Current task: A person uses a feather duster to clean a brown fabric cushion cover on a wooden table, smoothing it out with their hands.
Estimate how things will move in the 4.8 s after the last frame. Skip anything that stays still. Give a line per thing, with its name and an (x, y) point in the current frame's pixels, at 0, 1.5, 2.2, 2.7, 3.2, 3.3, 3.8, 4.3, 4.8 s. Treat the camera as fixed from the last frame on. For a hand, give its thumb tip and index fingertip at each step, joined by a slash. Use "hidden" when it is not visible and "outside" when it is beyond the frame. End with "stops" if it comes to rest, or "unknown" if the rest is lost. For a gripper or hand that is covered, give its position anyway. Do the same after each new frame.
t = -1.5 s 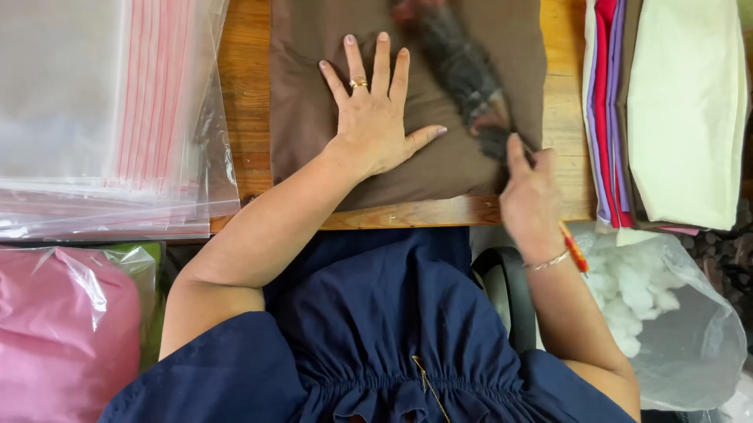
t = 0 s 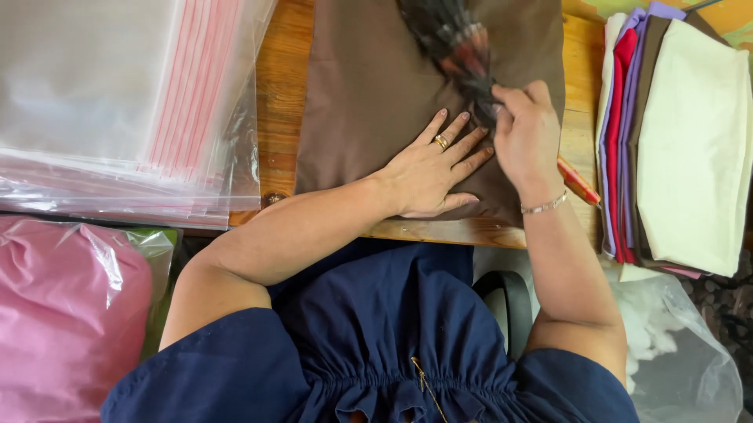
brown fabric cushion: (429, 92) (422, 105) (451, 115) (445, 123) (449, 118) (451, 120) (444, 116) (438, 110) (431, 100)
feather duster with orange handle: (476, 82) (528, 108) (479, 133) (590, 116) (598, 107) (573, 100) (460, 105) (470, 114) (467, 94)
left hand: (477, 201)/(491, 149) (419, 116)/(415, 122) (456, 158)/(434, 131) (491, 113)/(480, 65) (478, 126)/(477, 80) (482, 125)/(478, 67) (416, 110)/(406, 78) (447, 44)/outside (455, 59)/outside
right hand: (507, 108)/(495, 86) (568, 151)/(563, 123) (511, 168)/(498, 143) (595, 156)/(604, 123) (613, 141)/(612, 115) (583, 133)/(583, 104) (483, 153)/(476, 119) (496, 158)/(486, 126) (495, 148)/(482, 107)

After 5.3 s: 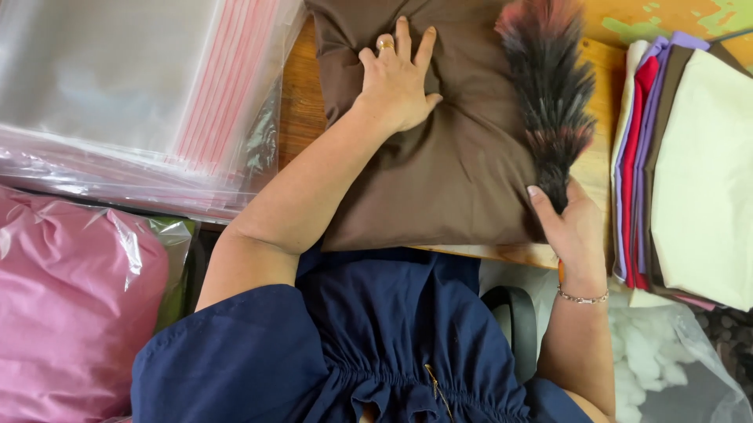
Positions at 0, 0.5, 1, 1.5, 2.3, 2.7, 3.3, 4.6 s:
brown fabric cushion: (433, 120) (475, 144) (454, 141) (451, 146) (449, 115) (450, 108) (447, 152) (420, 137)
feather duster with orange handle: (555, 141) (639, 62) (526, 156) (500, 149) (510, 166) (588, 133) (648, 142) (610, 157)
left hand: (442, 96)/(430, 30) (458, 101)/(417, 114) (456, 127)/(449, 76) (451, 132)/(423, 113) (441, 102)/(419, 91) (466, 116)/(449, 57) (420, 158)/(436, 127) unknown
right hand: (535, 188)/(548, 171) (663, 101)/(662, 40) (555, 199)/(552, 169) (540, 191)/(525, 158) (541, 208)/(536, 175) (595, 193)/(602, 141) (668, 179)/(671, 144) (509, 114)/(548, 101)

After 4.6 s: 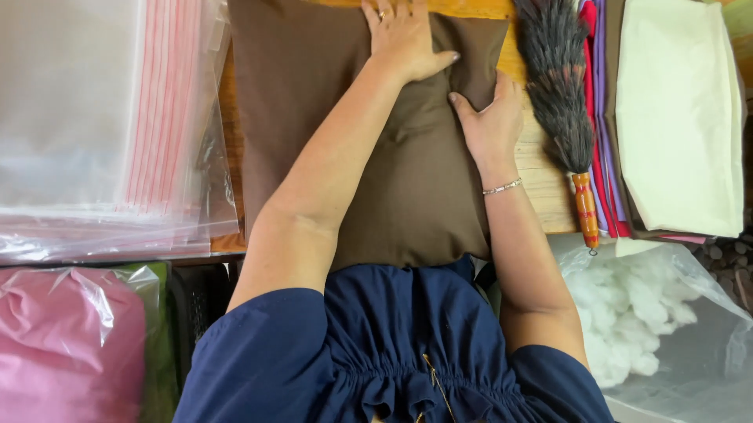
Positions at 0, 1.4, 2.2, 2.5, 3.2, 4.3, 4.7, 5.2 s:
brown fabric cushion: (374, 135) (372, 148) (372, 151) (373, 150) (372, 146) (375, 145) (378, 149) (381, 147)
right hand: (455, 94)/(490, 73) (436, 134)/(451, 102) (429, 128)/(463, 70) (441, 110)/(460, 92) (446, 107)/(467, 86) (469, 109)/(498, 67) (463, 118)/(473, 100) (489, 115)/(515, 123)

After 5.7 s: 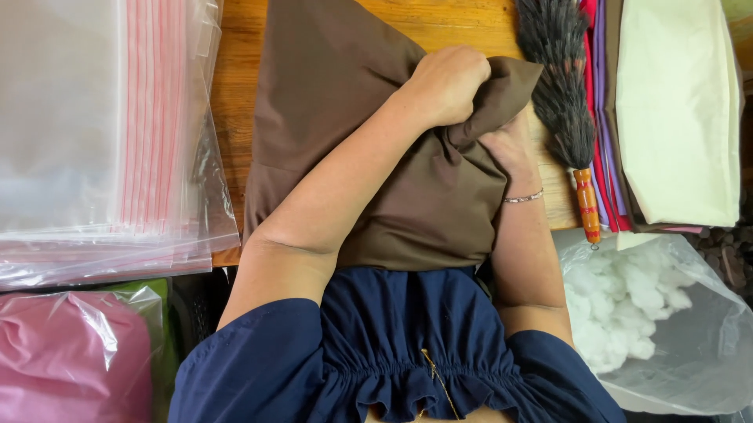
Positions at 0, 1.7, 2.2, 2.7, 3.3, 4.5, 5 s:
brown fabric cushion: (382, 147) (379, 139) (379, 127) (388, 123) (388, 126) (385, 127) (382, 137)
feather duster with orange handle: (567, 114) (567, 114) (567, 114) (562, 94) (459, 111) (458, 115) (498, 125)
left hand: (449, 96)/(460, 93) (496, 31)/outside unknown
right hand: (478, 111)/(496, 95) (488, 122)/(491, 117) (492, 115)/(508, 97) (560, 144)/(579, 128) (526, 141)/(508, 109) (501, 160)/(493, 136) (494, 182)/(508, 165)

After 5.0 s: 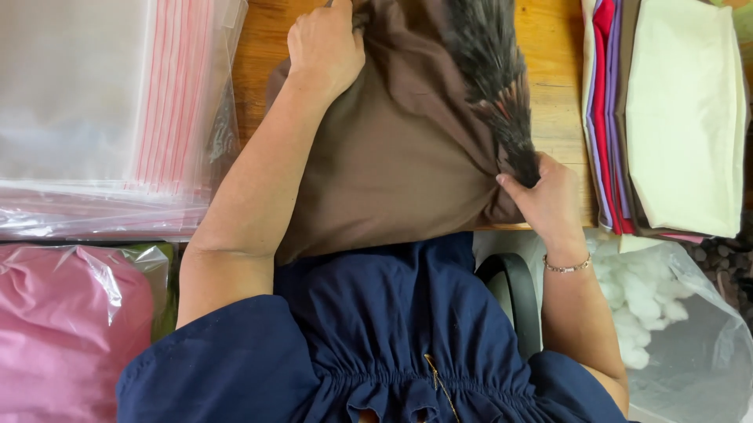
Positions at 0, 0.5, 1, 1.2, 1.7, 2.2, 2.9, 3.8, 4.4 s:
brown fabric cushion: (394, 123) (437, 106) (435, 111) (443, 106) (443, 103) (438, 102) (434, 95) stops
feather duster with orange handle: (508, 118) (579, 5) (491, 106) (584, 90) (556, 84) (497, 102) (598, 134) (439, 110) (471, 122)
left hand: (351, 32)/(347, 15) (335, 105)/(343, 112) (415, 114)/(389, 62) (435, 123)/(403, 78) (413, 60)/(385, 10) (444, 118)/(421, 67) (451, 112)/(420, 38) (461, 196)/(461, 116) (465, 113)/(434, 58)
right hand: (501, 175)/(515, 159) (615, 25)/(609, 5) (539, 152)/(525, 127) (605, 139)/(605, 116) (586, 140)/(579, 107) (540, 153)/(533, 120) (602, 193)/(603, 164) (505, 157)/(488, 123) (521, 161)/(512, 128)

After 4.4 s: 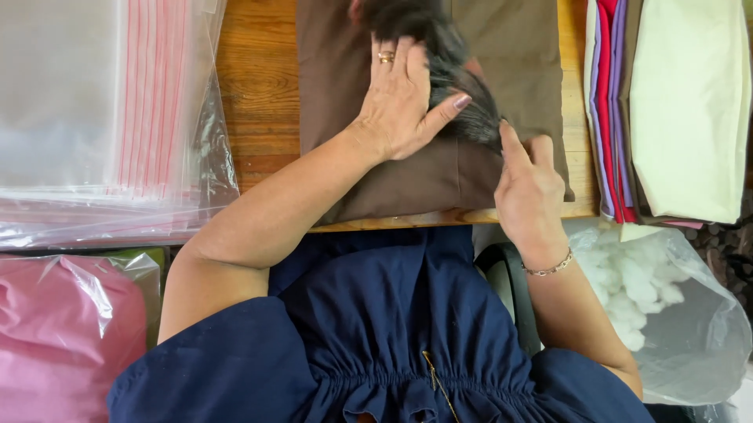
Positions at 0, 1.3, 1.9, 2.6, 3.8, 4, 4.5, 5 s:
brown fabric cushion: (429, 85) (436, 83) (442, 83) (428, 74) (397, 92) stops
feather duster with orange handle: (473, 112) (611, 114) (565, 73) (593, 79) (589, 92) stops
left hand: (468, 105)/(433, 44) (489, 173)/(482, 94) (479, 195)/(481, 126) (431, 90)/(397, 14) (412, 38)/outside (415, 37)/outside (387, 16)/outside (433, 48)/outside
right hand: (525, 151)/(516, 117) (612, 176)/(614, 154) (577, 129)/(573, 103) (552, 107)/(588, 93) (483, 75)/(509, 40) (467, 56)/(504, 15) (455, 17)/outside (467, 13)/outside

